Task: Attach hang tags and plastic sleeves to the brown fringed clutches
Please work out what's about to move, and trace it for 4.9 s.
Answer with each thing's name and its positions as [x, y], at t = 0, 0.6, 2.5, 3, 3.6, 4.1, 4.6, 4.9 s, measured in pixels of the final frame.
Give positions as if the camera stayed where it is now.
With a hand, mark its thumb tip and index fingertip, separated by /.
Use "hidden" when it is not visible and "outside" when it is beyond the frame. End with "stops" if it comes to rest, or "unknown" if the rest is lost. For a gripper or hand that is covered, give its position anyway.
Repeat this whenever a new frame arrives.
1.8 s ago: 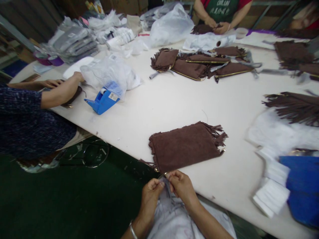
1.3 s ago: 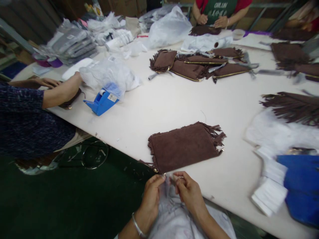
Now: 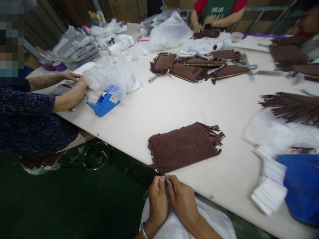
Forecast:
piece of clear tape: hidden hidden outside outside [259, 203] [162, 176] hidden hidden
right hand: [170, 181]/[167, 181] [173, 187]/[167, 187] outside outside [268, 215]/[260, 208] [168, 179]/[163, 180] [169, 178]/[165, 178] [168, 178]/[165, 177]

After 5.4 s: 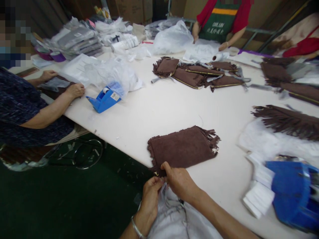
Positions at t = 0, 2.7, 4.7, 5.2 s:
brown fringed clutch: [181, 148] [180, 152] [200, 125] [200, 125]
short clear plastic sleeve: [164, 187] [172, 191] [187, 152] [187, 152]
left hand: [164, 180]/[163, 182] [177, 179]/[176, 181] unknown
right hand: [170, 178]/[164, 170] [182, 185]/[179, 185] [226, 148]/[229, 149] [265, 162]/[261, 162]

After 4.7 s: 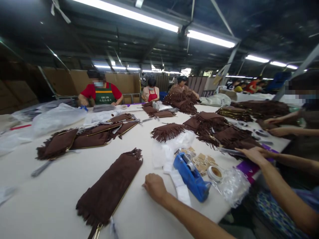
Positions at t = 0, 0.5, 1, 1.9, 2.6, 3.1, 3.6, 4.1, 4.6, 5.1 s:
long clear plastic sleeve: hidden hidden [168, 169] [165, 178] [162, 189] outside outside outside outside outside
right hand: [144, 185]/[147, 183] [168, 170]/[167, 172] [168, 163]/[169, 168] [172, 171]/[167, 166] [169, 181]/[161, 174] [168, 180]/[162, 172] outside outside outside outside

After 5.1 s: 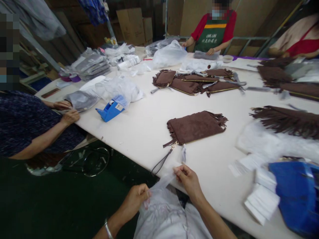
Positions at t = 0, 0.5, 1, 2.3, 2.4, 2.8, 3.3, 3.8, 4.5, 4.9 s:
brown fringed clutch: [196, 127] [196, 127] [196, 127] [196, 127] [196, 127] [196, 127] [196, 127] [188, 136] [185, 140] [184, 141]
long clear plastic sleeve: [162, 183] [149, 189] [146, 189] [146, 178] [147, 178] [149, 177] [153, 174] [151, 179] [162, 174] [164, 173]
left hand: [151, 191]/[148, 199] [137, 206]/[134, 211] unknown
right hand: [175, 168]/[177, 174] [167, 168]/[168, 172] [156, 175]/[160, 181] [156, 167]/[154, 167] [157, 167]/[154, 167] [158, 167]/[156, 170] [158, 171]/[159, 172] [165, 162]/[167, 165] [167, 165]/[164, 163] [168, 165]/[168, 168]

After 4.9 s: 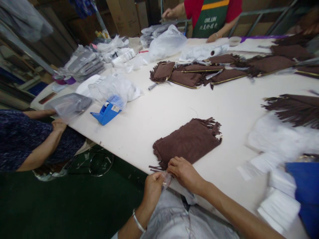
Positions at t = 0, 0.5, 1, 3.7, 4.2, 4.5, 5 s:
long clear plastic sleeve: [165, 181] [163, 187] [158, 198] hidden hidden hidden [154, 215]
piece of clear tape: hidden hidden hidden outside outside outside [183, 204]
left hand: [166, 173]/[169, 179] [163, 172]/[165, 177] [163, 185]/[161, 186] unknown
right hand: [169, 172]/[169, 174] [170, 173]/[169, 174] [173, 181]/[170, 178] outside outside outside [193, 212]/[187, 208]

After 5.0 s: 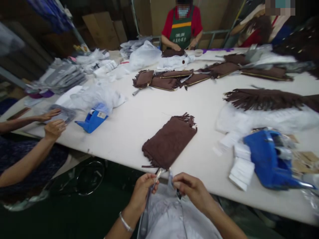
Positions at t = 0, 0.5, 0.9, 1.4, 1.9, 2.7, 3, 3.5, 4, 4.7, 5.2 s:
long clear plastic sleeve: [149, 199] [156, 185] [156, 184] [153, 197] [152, 198] [151, 189] [158, 187] [157, 193] [153, 198] [153, 198] [152, 201]
piece of clear tape: [171, 181] [156, 175] [158, 175] hidden hidden hidden hidden hidden hidden hidden hidden
left hand: [158, 179]/[157, 178] [156, 179]/[157, 177] [157, 180]/[157, 176] [158, 179]/[156, 179] [158, 181]/[158, 180] [154, 177]/[154, 179] [155, 180]/[156, 181] [155, 181]/[156, 184] [155, 187]/[157, 185] [159, 189]/[161, 189] [156, 187]/[159, 193]
right hand: [179, 185]/[175, 184] [162, 178]/[155, 179] [164, 178]/[161, 171] [164, 181]/[157, 174] [163, 180]/[155, 176] [166, 177]/[162, 172] [158, 177]/[161, 187] [158, 176]/[161, 186] unknown

